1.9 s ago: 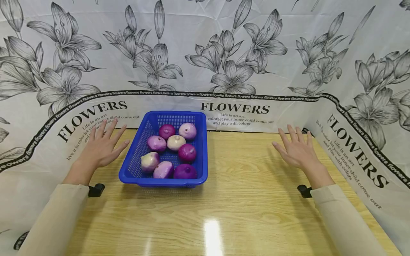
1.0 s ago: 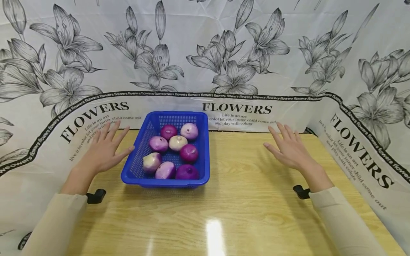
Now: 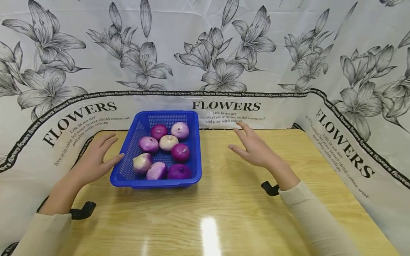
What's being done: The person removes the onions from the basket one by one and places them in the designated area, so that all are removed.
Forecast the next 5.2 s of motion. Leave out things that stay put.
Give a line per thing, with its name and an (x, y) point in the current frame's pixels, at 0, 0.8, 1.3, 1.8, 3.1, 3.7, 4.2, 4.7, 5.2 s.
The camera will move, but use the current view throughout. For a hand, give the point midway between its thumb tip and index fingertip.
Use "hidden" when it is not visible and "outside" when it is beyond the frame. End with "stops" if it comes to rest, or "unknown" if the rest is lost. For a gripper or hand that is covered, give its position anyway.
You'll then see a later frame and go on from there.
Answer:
dark purple onion: (179, 172) (179, 172) (179, 172) (179, 172) (171, 167) (174, 159) (184, 150) (197, 143) (205, 139)
left hand: (129, 146) (145, 156) stops
right hand: (237, 136) (209, 147) (194, 155) (183, 163) (175, 167) (177, 160) (188, 151) (200, 144) (208, 139)

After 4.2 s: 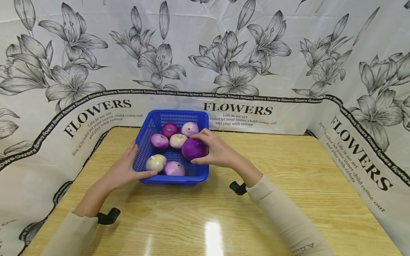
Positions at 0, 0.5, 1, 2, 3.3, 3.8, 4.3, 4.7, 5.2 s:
dark purple onion: (193, 149) (206, 142) (215, 139) (223, 137) (222, 140) stops
right hand: (197, 150) (209, 144) (218, 140) (226, 138) (227, 138) (228, 137) (219, 142) (206, 151) (195, 155)

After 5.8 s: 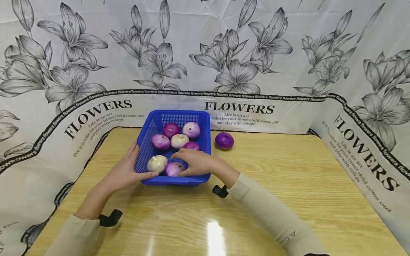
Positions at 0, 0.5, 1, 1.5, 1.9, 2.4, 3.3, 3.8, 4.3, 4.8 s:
light purple onion: (175, 170) (174, 169) (174, 166) (182, 156) (195, 147) (221, 140) (247, 137) (245, 137) stops
right hand: (180, 166) (177, 169) (178, 167) (184, 156) (199, 146) (223, 139) (250, 135) (249, 134) (248, 135) (253, 135)

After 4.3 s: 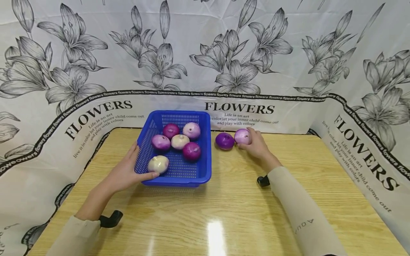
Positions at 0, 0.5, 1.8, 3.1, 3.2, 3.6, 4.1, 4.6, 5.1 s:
magenta onion: (192, 151) (192, 151) (192, 151) (186, 150) (186, 148) (193, 140) (215, 140) (237, 142) (254, 139)
right hand: (249, 136) (253, 135) (207, 144) (189, 151) (188, 147) (194, 140) (217, 140) (239, 141) (256, 138)

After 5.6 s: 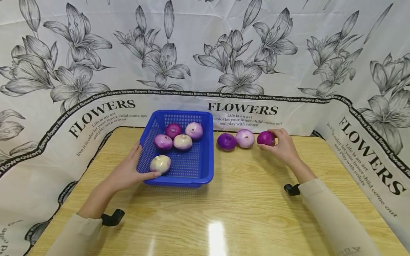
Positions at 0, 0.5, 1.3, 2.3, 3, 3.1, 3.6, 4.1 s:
right hand: (269, 138) (272, 137) (273, 139) (232, 145) (188, 160) (184, 161) (170, 159) (164, 167)

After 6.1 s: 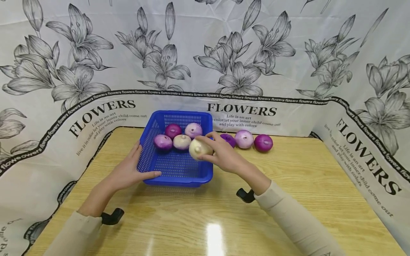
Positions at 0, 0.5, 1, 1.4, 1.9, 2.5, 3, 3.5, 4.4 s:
cream white onion: (201, 149) (214, 147) (230, 153) (232, 157) stops
right hand: (203, 147) (217, 147) (233, 152) (236, 154) (234, 157) (238, 157) (234, 155) (215, 151) (187, 143)

